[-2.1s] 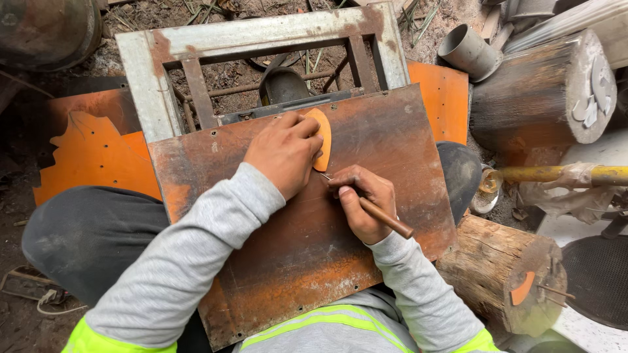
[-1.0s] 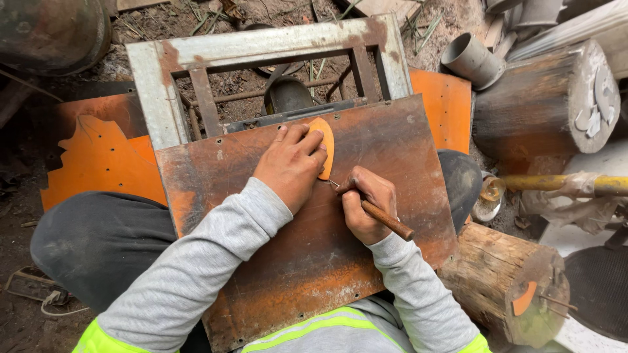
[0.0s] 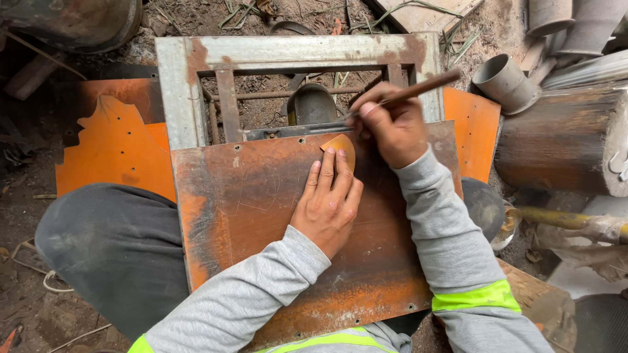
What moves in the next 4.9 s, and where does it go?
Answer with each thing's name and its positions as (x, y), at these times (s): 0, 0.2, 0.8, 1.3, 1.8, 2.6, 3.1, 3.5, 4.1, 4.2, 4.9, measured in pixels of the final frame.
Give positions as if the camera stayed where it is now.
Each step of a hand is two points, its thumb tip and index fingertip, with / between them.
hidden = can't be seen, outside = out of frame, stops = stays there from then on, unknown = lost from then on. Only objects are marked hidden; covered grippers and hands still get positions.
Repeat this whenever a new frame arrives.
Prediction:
wooden-handled metal scriber: (400, 95) (394, 133) (383, 151) (385, 155) (388, 156) (401, 157) (407, 149) (409, 148) (408, 149) (416, 149) (445, 136)
small curved orange template: (346, 155) (346, 156) (350, 156) (351, 155) (352, 155) (353, 165) (359, 158) (360, 155) (364, 155) (365, 155) (360, 165)
left hand: (345, 197)/(346, 178) (344, 197)/(347, 177) (341, 195)/(347, 178) (341, 197)/(350, 173) (339, 197)/(350, 170) (344, 206)/(352, 168) (349, 196)/(358, 161) (351, 194)/(361, 158) (352, 192)/(362, 159) (353, 194)/(362, 159) (341, 181)/(354, 166)
right hand: (364, 105)/(358, 109) (371, 123)/(366, 114) (359, 144)/(361, 131) (360, 159)/(362, 136) (361, 158)/(365, 135) (384, 154)/(390, 121) (387, 149)/(406, 129) (388, 147)/(404, 122) (390, 149)/(411, 131) (397, 145)/(413, 128) (413, 124)/(415, 120)

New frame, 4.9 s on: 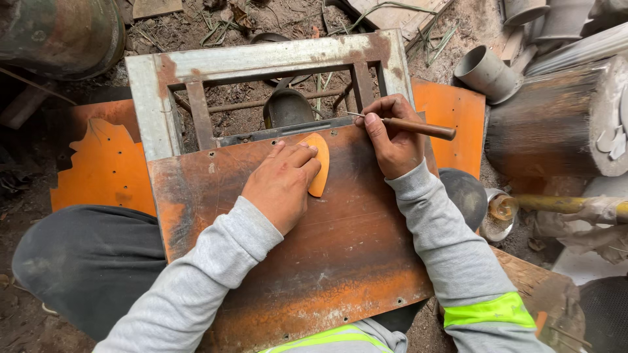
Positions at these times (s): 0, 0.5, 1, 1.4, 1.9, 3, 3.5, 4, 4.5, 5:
wooden-handled metal scriber: (400, 124) (387, 138) (360, 127) (330, 102) (324, 98) (409, 121) (336, 224) (371, 202) (325, 191) (322, 190)
small curved orange template: (321, 162) (312, 170) (313, 159) (311, 156) (312, 157) (313, 158) (306, 172) (305, 174) (304, 169) (304, 167)
left hand: (303, 180)/(315, 163) (293, 188)/(309, 163) (325, 192)/(316, 171) (325, 191)/(315, 171) (325, 191)/(315, 173) (321, 193)/(317, 178) (305, 201)/(274, 139) (308, 202)/(281, 142) (304, 200)/(282, 143) (301, 199)/(286, 148)
right hand: (368, 116)/(370, 112) (361, 128)/(357, 120) (332, 128)/(331, 127) (305, 109)/(311, 127) (296, 117)/(309, 127) (382, 123)/(368, 130) (317, 211)/(320, 181) (361, 180)/(343, 181) (307, 188)/(308, 173) (306, 186)/(307, 172)

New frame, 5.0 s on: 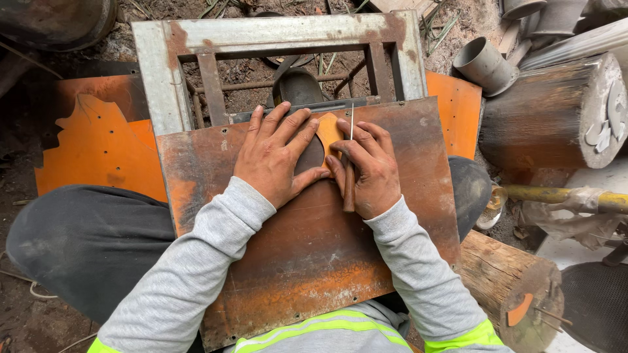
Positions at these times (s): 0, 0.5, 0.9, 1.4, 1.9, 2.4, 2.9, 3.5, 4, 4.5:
wooden-handled metal scriber: (349, 163) (357, 159) (356, 160) (347, 161) (396, 173) (352, 176) (339, 176) (356, 172) (384, 137) (362, 117)
left hand: (324, 173)/(314, 119) (324, 172)/(314, 120) (324, 170)/(315, 118) (325, 170)/(316, 117) (328, 172)/(318, 120) (325, 167)/(319, 120) (320, 168)/(318, 120) (324, 173)/(313, 122) (313, 150)/(305, 103) (295, 137)/(308, 116)
right hand: (332, 158)/(335, 144) (337, 161)/(338, 145) (337, 161)/(338, 146) (335, 161)/(337, 148) (375, 149)/(367, 131) (335, 161)/(334, 151) (322, 161)/(324, 149) (334, 166)/(342, 162) (352, 121)/(355, 112) (334, 135)/(348, 105)

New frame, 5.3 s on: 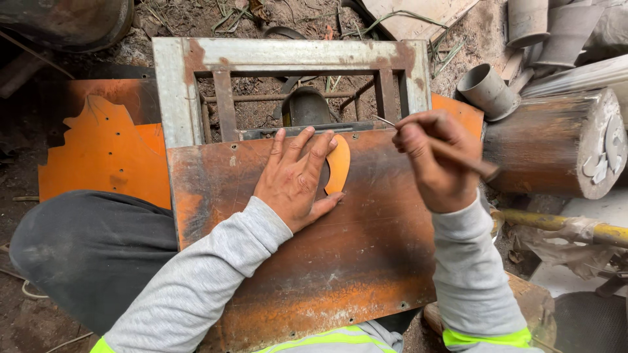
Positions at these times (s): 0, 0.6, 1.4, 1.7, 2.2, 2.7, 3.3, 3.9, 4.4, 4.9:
wooden-handled metal scriber: (439, 148) (374, 173) (406, 172) (400, 150) (357, 141) (353, 147) (344, 174) (378, 191) (433, 158) (459, 203)
small curved orange template: (339, 163) (341, 163) (342, 164) (343, 164) (338, 158) (337, 159) (338, 145) (339, 167) (428, 141) (439, 184)
rusty rectangular metal sheet: (310, 234) (310, 234) (310, 234) (310, 234) (310, 234) (310, 234) (310, 234) (310, 234) (309, 235) (293, 238)
left hand: (338, 197)/(329, 129) (338, 198)/(332, 135) (339, 198)/(332, 136) (339, 198)/(331, 134) (334, 199)/(329, 135) (332, 199)/(328, 135) (330, 201)/(320, 134) (293, 139)/(258, 93) (183, 166)/(155, 145) (195, 207)/(151, 175)
right hand: (408, 129)/(404, 129) (337, 184)/(356, 162) (391, 157)/(389, 140) (370, 163)/(369, 155) (342, 163)/(337, 154) (338, 165)/(343, 161) (330, 166)/(326, 163) (358, 163)/(360, 154) (420, 151)/(438, 132) (451, 176)/(442, 184)

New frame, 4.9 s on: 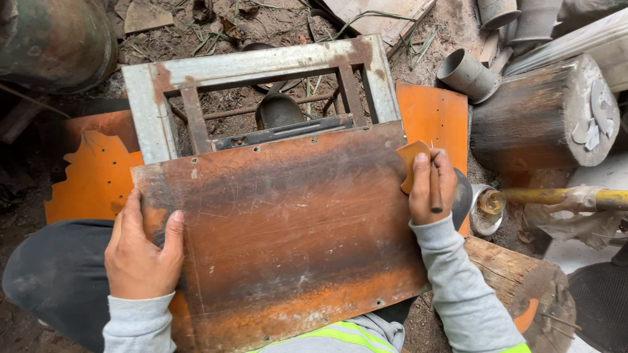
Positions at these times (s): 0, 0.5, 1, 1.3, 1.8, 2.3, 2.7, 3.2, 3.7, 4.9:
wooden-handled metal scriber: (435, 179) (365, 208) (343, 196) (351, 189) (338, 192) (333, 193) stops
small curved orange template: (412, 163) (335, 164) (331, 163) (349, 155) (329, 161) (321, 162) stops
left hand: (177, 213)/(132, 189) (216, 168)/(202, 136) (297, 132)/(311, 126) (320, 138)/(306, 131) (298, 124)/(306, 116) (284, 123)/(292, 116) (286, 125)/(294, 118) (286, 124)/(293, 119) (277, 115)/(288, 109) (279, 118)/(289, 111)
right hand: (423, 153)/(417, 163) (355, 181)/(347, 165) (323, 192)/(325, 164) (338, 178)/(345, 155) (319, 190)/(326, 163) (316, 192)/(317, 167) (310, 193)/(316, 169) unknown

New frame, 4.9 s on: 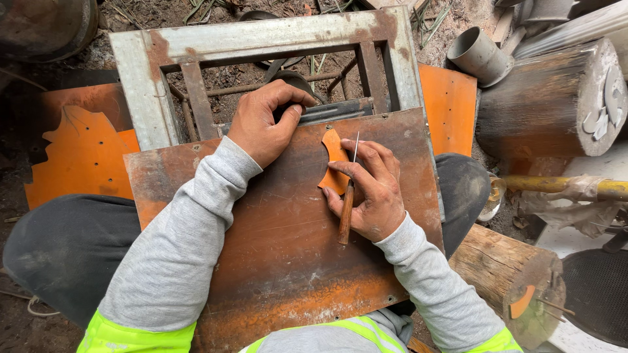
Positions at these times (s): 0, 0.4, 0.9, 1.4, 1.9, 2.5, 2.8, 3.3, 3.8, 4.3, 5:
wooden-handled metal scriber: (349, 191) (351, 190) (350, 191) (349, 194) (427, 103) (371, 91) (368, 89) (378, 79) (397, 179) (365, 194) (408, 178)
left hand: (297, 107)/(306, 101) (297, 108)/(307, 102) (297, 104)/(308, 96) (329, 185)/(332, 155) (327, 183)/(327, 157) (333, 183)/(333, 148) (332, 182)/(332, 146) (330, 184)/(332, 148) (323, 181)/(332, 157) (310, 157)/(334, 132) (335, 180)/(337, 150)
right hand: (327, 191)/(333, 166) (326, 191)/(334, 166) (328, 192)/(334, 167) (336, 193)/(339, 164) (411, 97)/(381, 117) (341, 94)/(343, 113) (340, 91)/(342, 113) (347, 84)/(349, 104) (378, 159)/(371, 149) (347, 180)/(348, 167) (391, 159)/(384, 132)

